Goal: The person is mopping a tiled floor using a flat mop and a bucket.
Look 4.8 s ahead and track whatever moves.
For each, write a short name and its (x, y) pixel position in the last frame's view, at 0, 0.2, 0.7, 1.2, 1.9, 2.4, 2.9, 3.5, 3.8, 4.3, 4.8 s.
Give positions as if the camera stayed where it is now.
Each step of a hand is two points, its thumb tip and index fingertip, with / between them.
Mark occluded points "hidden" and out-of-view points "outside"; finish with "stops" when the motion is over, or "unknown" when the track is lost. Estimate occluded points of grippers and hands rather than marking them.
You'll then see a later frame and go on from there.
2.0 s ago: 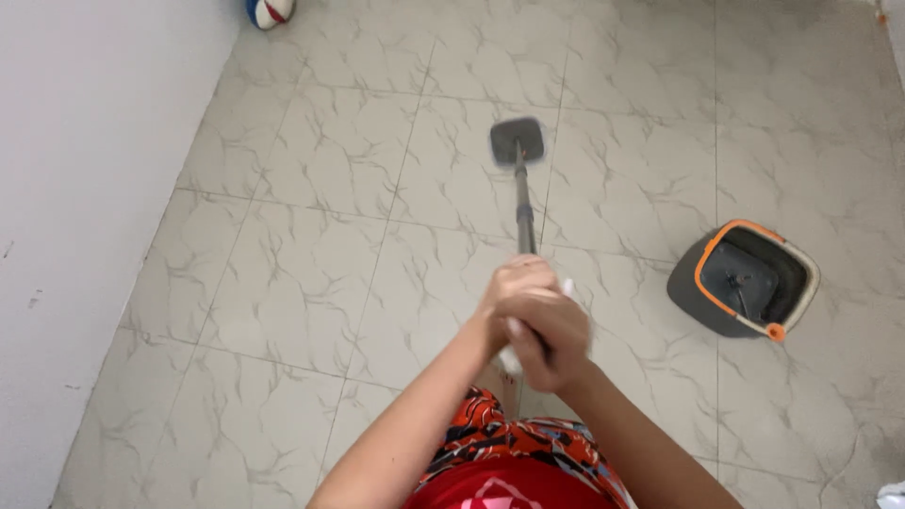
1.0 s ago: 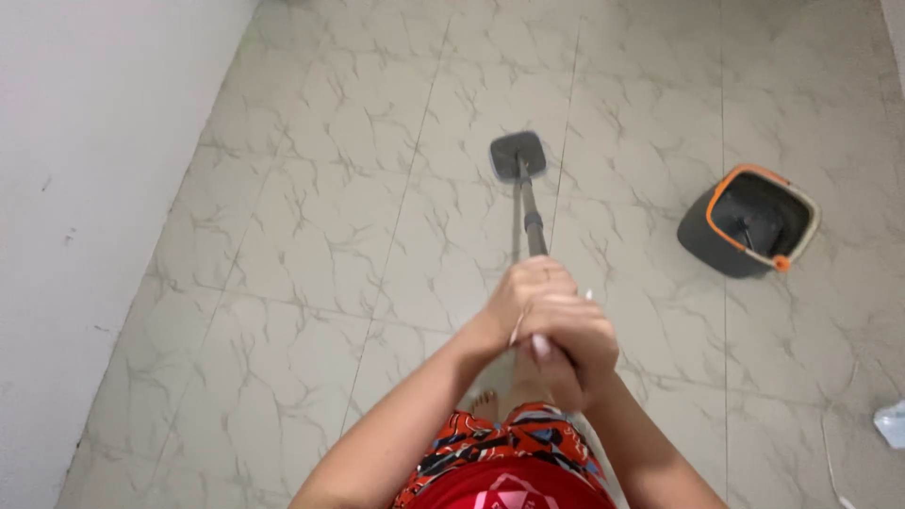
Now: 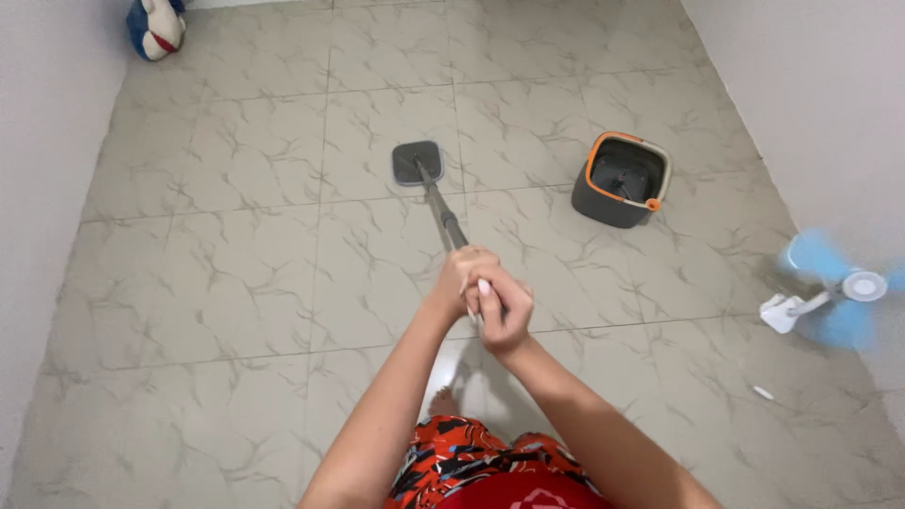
gray flat mop: (448, 221) (472, 259) (521, 364) (472, 319) (436, 276) (396, 205) (406, 168) (399, 109) (397, 93) (389, 67) (356, 25)
left hand: (503, 291)/(484, 278) (536, 326)/(520, 316) (612, 454)/(595, 446) (541, 399)/(528, 392) (502, 345)/(484, 352) (462, 254)/(452, 252) (465, 211)/(458, 201) (457, 149)/(446, 142) (439, 130)/(428, 127) (434, 114)/(427, 114) (399, 74)/(392, 73)
right hand: (489, 284)/(473, 286) (539, 335)/(521, 332) outside (515, 421)/(501, 419) (489, 389)/(470, 393) (392, 261)/(376, 259) (428, 210)/(419, 201) (423, 130)/(426, 123) (405, 121)/(403, 115) (399, 103)/(394, 97) (367, 71)/(365, 69)

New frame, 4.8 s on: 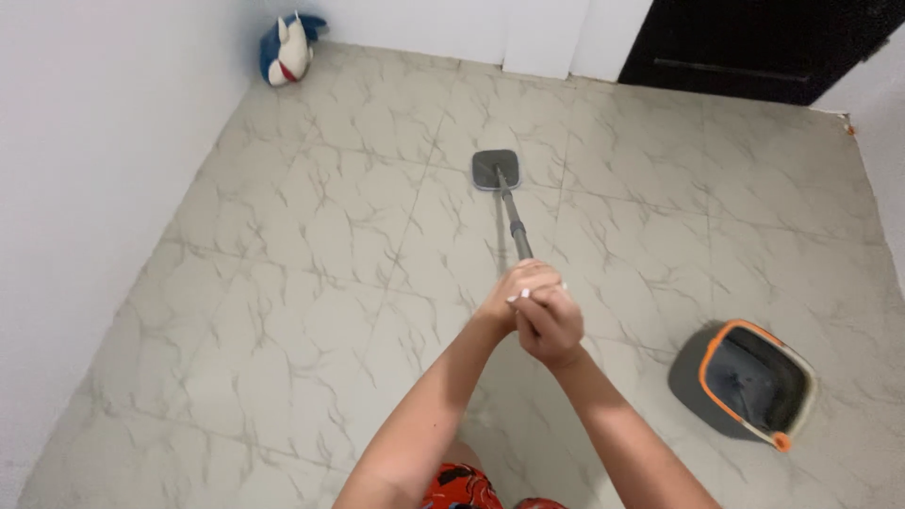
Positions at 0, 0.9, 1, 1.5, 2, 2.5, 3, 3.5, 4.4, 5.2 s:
gray flat mop: (518, 228) (476, 172) (473, 178) (477, 204) (477, 197) (479, 241) (491, 204) (470, 256) (475, 450) outside
left hand: (558, 295)/(548, 292) (514, 244)/(513, 239) (516, 248)/(503, 246) (531, 285)/(514, 285) (504, 264)/(501, 262) (546, 343)/(548, 329) (532, 282)/(538, 269) (541, 351)/(544, 333) outside outside
right hand: (518, 300)/(517, 303) (485, 242)/(479, 241) (479, 244)/(474, 242) (493, 283)/(481, 285) (483, 257)/(473, 257) (541, 324)/(526, 318) (521, 260)/(511, 257) (516, 325)/(501, 324) outside outside

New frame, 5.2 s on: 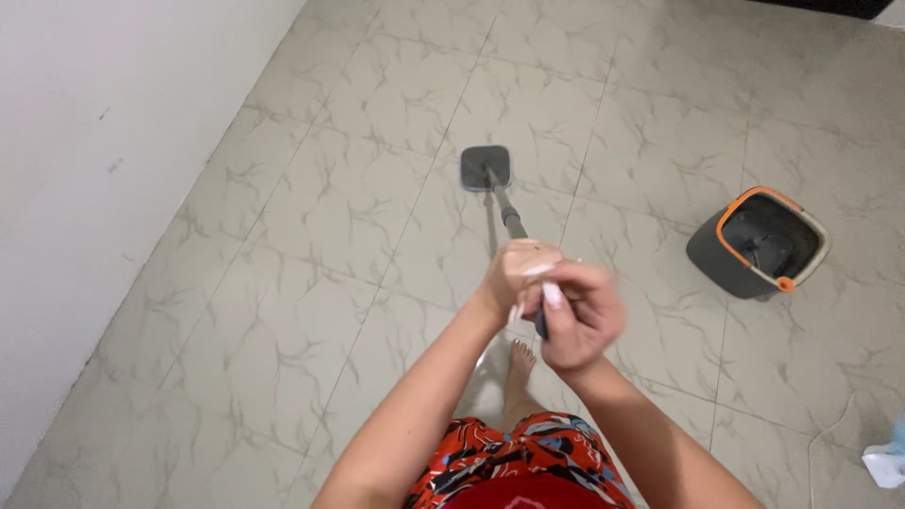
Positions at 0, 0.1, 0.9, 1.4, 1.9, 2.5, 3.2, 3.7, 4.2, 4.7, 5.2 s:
gray flat mop: (511, 216) (503, 235) (509, 406) (566, 436) (591, 490) outside (552, 374) (505, 286) (489, 300) (495, 217) (512, 123)
left hand: (566, 287)/(554, 276) (551, 309)/(535, 296) (577, 491)/(556, 475) outside outside outside (608, 488)/(592, 475) (545, 370)/(535, 362) (553, 394)/(537, 382) (545, 298)/(528, 287) (549, 183)/(542, 170)
right hand: (558, 288)/(557, 274) (537, 306)/(528, 297) outside outside outside outside outside (527, 377)/(510, 382) (526, 406)/(503, 412) (529, 300)/(511, 302) (538, 160)/(523, 164)

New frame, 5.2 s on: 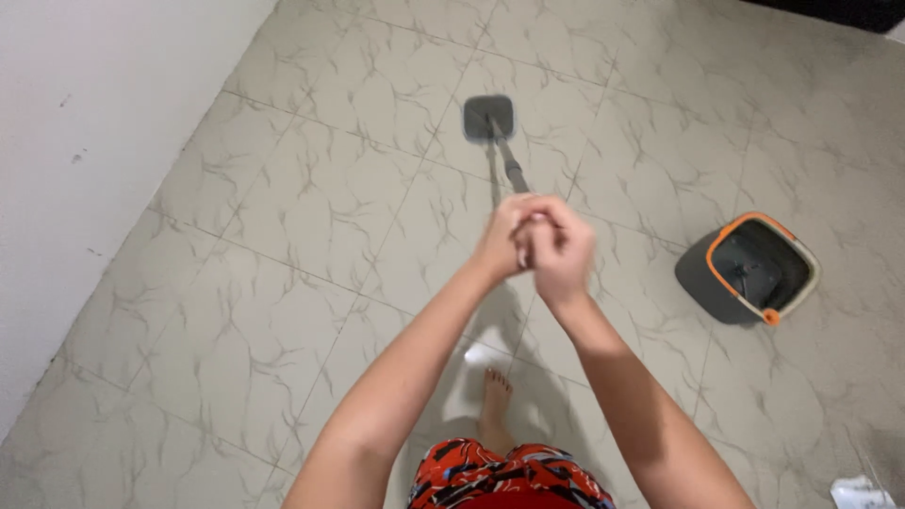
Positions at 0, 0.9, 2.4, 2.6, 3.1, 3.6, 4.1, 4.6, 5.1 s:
gray flat mop: (512, 170) (495, 82) outside outside outside outside outside outside outside
left hand: (549, 237)/(542, 221) (530, 143)/(522, 140) (529, 25)/(518, 23) (516, 14)/(504, 18) outside outside outside outside outside
right hand: (539, 218)/(521, 221) (513, 132)/(500, 130) outside outside outside outside outside outside outside

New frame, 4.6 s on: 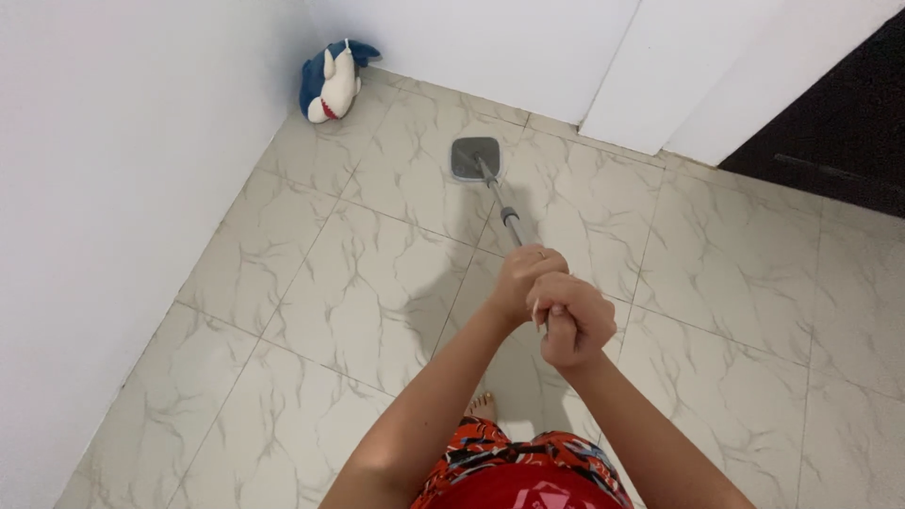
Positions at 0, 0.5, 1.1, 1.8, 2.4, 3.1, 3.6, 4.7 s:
gray flat mop: (509, 215) (493, 165) (495, 146) (514, 176) (572, 345) (605, 470) (617, 500) outside
left hand: (577, 288)/(553, 284) (538, 237)/(525, 234) (532, 220)/(524, 217) (549, 228)/(542, 234) (616, 397)/(606, 393) outside outside outside
right hand: (559, 295)/(541, 301) (515, 240)/(509, 247) (511, 211)/(502, 215) (530, 229)/(520, 234) (629, 447)/(603, 456) outside outside outside

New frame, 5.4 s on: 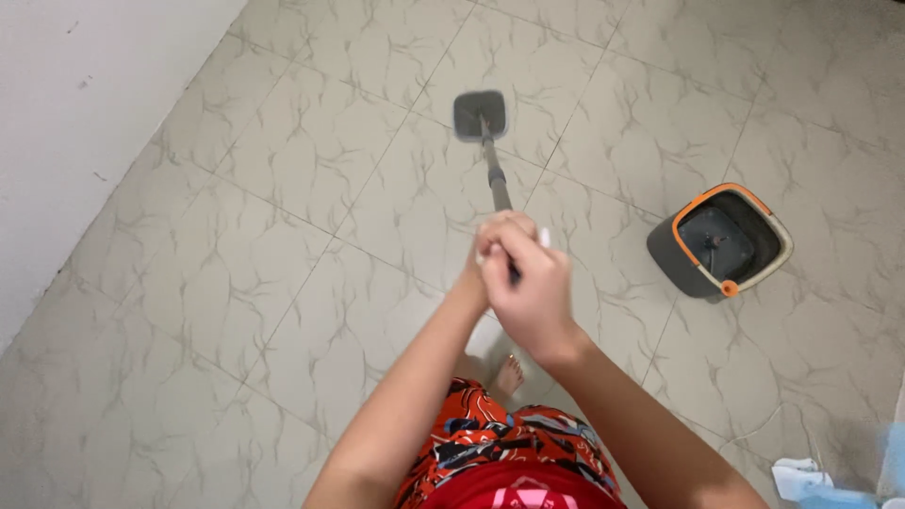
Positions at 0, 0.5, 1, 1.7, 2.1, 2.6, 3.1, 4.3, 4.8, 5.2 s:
gray flat mop: (496, 177) (499, 256) (511, 450) outside outside outside outside (479, 362) (476, 254) (473, 219)
left hand: (536, 244)/(523, 244) (546, 326)/(537, 321) outside/(543, 503) outside outside outside outside (537, 429)/(537, 414) (521, 315)/(521, 303) (526, 287)/(530, 275)
right hand: (497, 248)/(490, 248) (523, 340)/(511, 341) outside outside outside outside outside (524, 455)/(506, 451) (505, 327)/(493, 328) (516, 286)/(504, 290)

